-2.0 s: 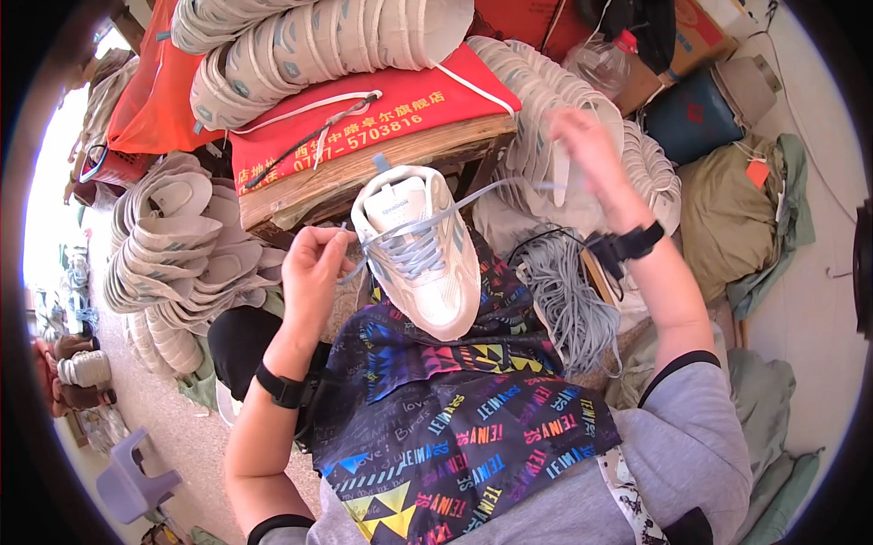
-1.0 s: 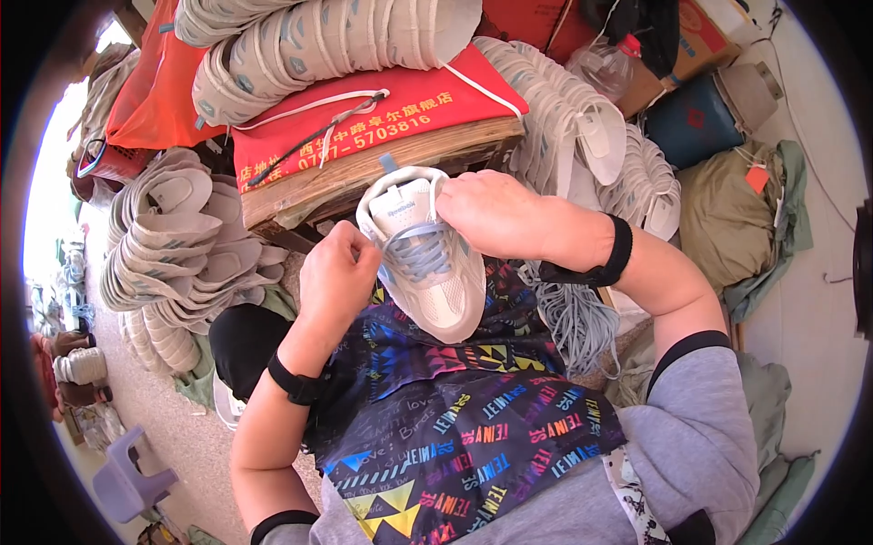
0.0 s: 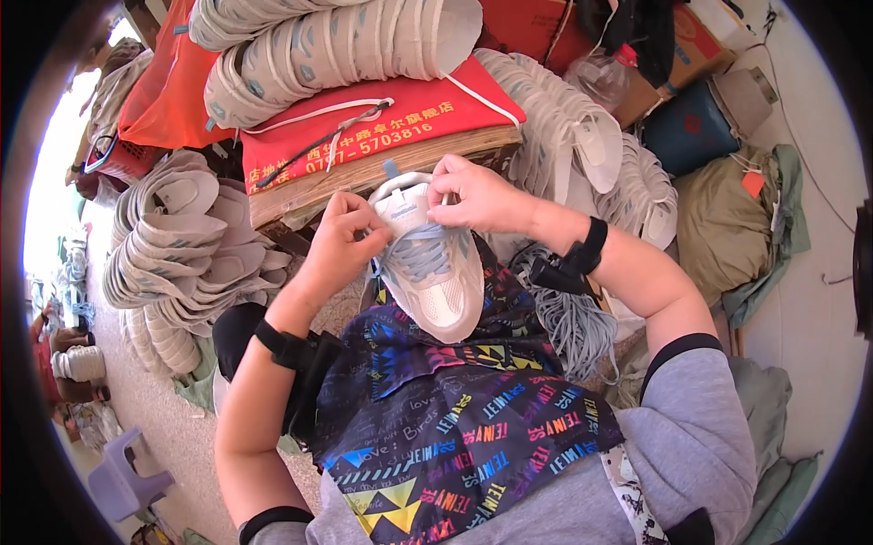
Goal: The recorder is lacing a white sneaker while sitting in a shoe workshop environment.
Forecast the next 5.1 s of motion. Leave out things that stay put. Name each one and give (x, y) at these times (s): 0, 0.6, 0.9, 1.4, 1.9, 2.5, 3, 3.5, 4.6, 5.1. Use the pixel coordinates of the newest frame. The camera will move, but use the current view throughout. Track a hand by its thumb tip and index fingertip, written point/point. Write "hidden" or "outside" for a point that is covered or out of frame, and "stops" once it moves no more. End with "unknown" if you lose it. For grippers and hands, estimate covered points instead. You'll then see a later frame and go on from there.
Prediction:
white sneaker upper: (427, 258) (430, 278) (426, 257) (426, 256) (427, 258) (429, 260) (428, 260) (429, 265) (428, 260) (423, 255)
left hand: (386, 233)/(381, 229) (340, 143)/(361, 145) (287, 201)/(303, 182) (338, 230)/(342, 223) (364, 243)/(362, 242) (378, 234)/(379, 212) (375, 241)/(378, 219) (375, 240)/(373, 229) (395, 254)/(384, 241) (368, 257)/(356, 246)
right hand: (430, 219)/(437, 211) (369, 196)/(361, 198) (474, 112)/(457, 120) (459, 209)/(461, 207) (448, 214)/(460, 213) (450, 212)/(437, 191) (416, 201)/(428, 198) (395, 221)/(386, 217) (427, 199)/(431, 189) (445, 170)/(434, 181)

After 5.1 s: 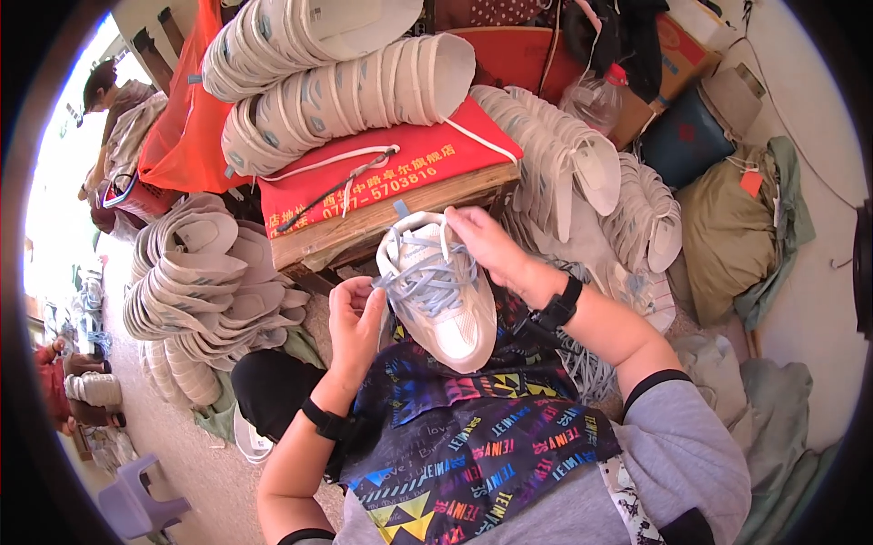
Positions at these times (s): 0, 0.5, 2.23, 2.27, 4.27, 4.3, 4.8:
white sneaker upper: hidden hidden (424, 278) (425, 280) (452, 279) (457, 279) (445, 275)
light blue shoelace: hidden hidden hidden hidden (578, 276) (578, 276) (508, 265)
left hand: (384, 293)/(373, 284) (375, 286)/(377, 282) (386, 279)/(348, 233) (390, 271)/(348, 227) (407, 282)/(372, 238) (417, 287)/(381, 240) (448, 334)/(461, 344)
right hand: (451, 209)/(442, 220) (448, 219)/(431, 233) (483, 309)/(457, 313) (483, 316)/(458, 321) (577, 289)/(576, 294) (573, 285)/(572, 290) (564, 219)/(557, 222)

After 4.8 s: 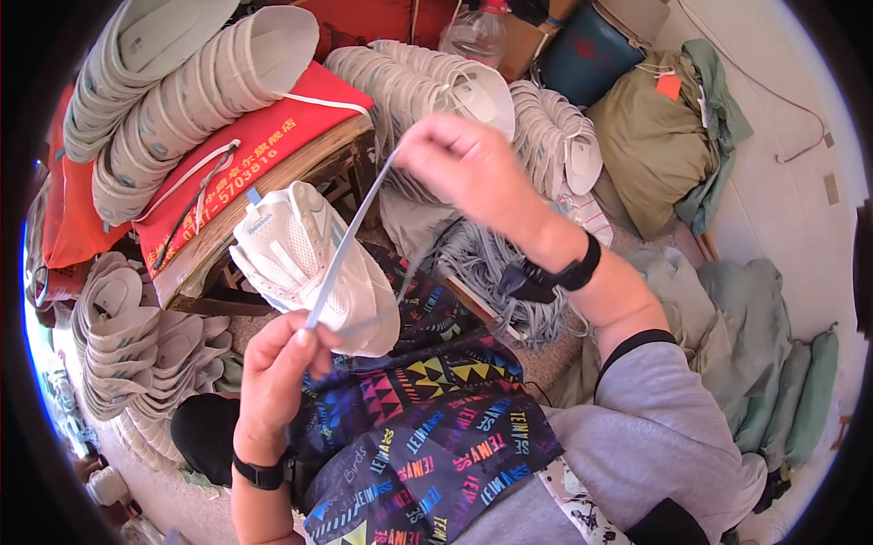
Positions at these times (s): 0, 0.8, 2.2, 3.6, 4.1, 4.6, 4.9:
white sneaker upper: (314, 270) (314, 270) (321, 271) (336, 267) stops
light blue shoelace: (351, 234) (313, 296) (321, 264) (337, 275) (317, 272) stops
left hand: (307, 334)/(331, 340) (319, 305)/(336, 323) (293, 288)/(283, 271) outside (211, 331)/(217, 318) (287, 296)/(301, 306) (303, 302)/(314, 319)
right hand: (411, 158)/(405, 164) (321, 292)/(300, 287) (321, 272)/(319, 259) (604, 231)/(608, 234) (389, 210)/(375, 202) (342, 238)/(328, 224) (349, 227)/(341, 222)

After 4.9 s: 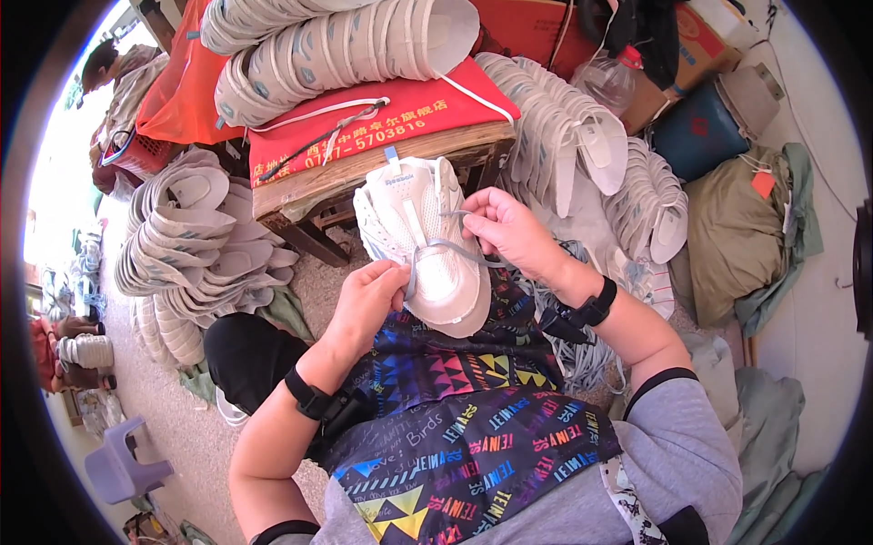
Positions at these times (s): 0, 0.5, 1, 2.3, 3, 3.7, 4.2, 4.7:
light blue shoelace: (427, 244) (426, 244) (431, 244) (423, 250) (422, 250) (397, 258) (405, 254) (421, 242)
left hand: (403, 265)/(407, 283) (398, 262)/(401, 281) (391, 266)/(389, 237) (392, 273)/(387, 255) (397, 270)/(392, 253) (397, 269)/(388, 252) (388, 259)/(377, 251) (389, 248)/(375, 253)
right hand: (471, 215)/(463, 209) (458, 243)/(457, 246) (452, 238)/(459, 244) (440, 237)/(452, 236) (440, 239)/(451, 243) (407, 235)/(401, 231) (396, 245)/(396, 238) (388, 201)/(389, 193)

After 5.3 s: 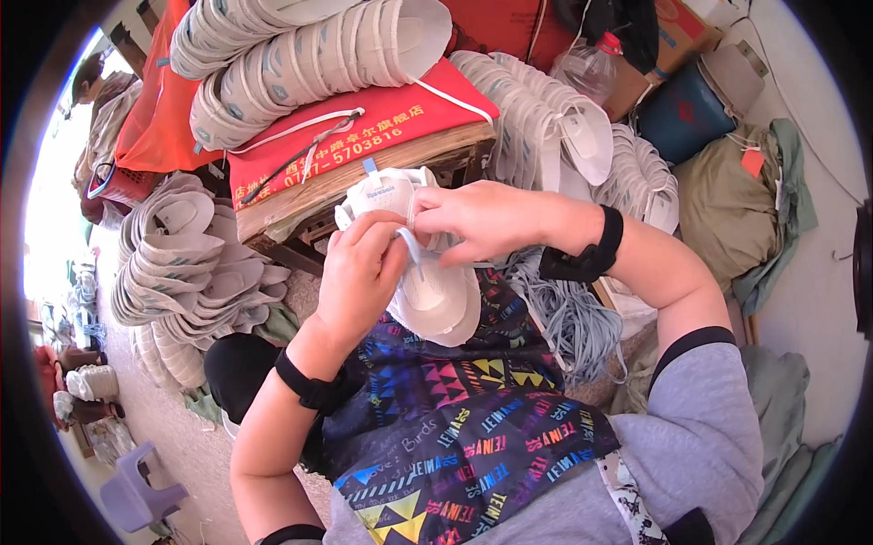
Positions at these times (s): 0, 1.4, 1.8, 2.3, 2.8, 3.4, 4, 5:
white sneaker upper: (417, 262) (415, 257) (416, 279) (404, 266) (404, 266) (400, 255) (404, 255) (414, 252)
light blue shoelace: (411, 245) (404, 254) (381, 210) (377, 231) (524, 244) (367, 219) (333, 199) (349, 255)
left hand: (406, 245)/(407, 238) (374, 210)/(390, 212) (381, 220)/(399, 205) (375, 213)/(398, 198) (482, 353)/(489, 377) (183, 32)/(251, 102) (153, 97)/(219, 89) (123, 295)/(124, 280)
right hand: (443, 257)/(428, 234) (413, 224)/(415, 216) (386, 208)/(366, 200) (345, 40)/(319, 40) unknown

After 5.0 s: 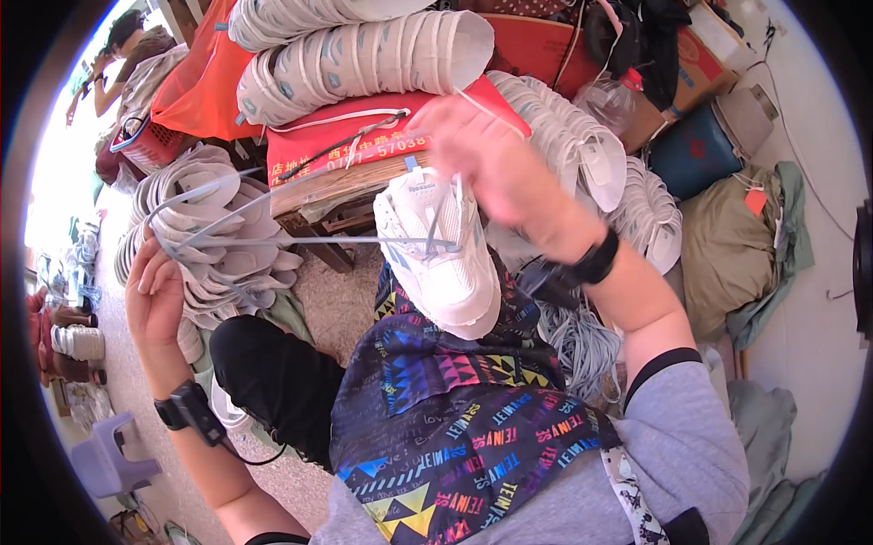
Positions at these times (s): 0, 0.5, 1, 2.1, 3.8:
light blue shoelace: (389, 240) (438, 244) (442, 249) stops
left hand: (141, 247)/(146, 232) (93, 328)/(91, 322) (234, 248)/(235, 231) (403, 257)/(399, 263) (408, 265)/(401, 251)
right hand: (437, 132)/(417, 130) (725, 135)/(724, 136) (626, 170)/(618, 164) (479, 242)/(482, 243) (454, 238)/(460, 229)

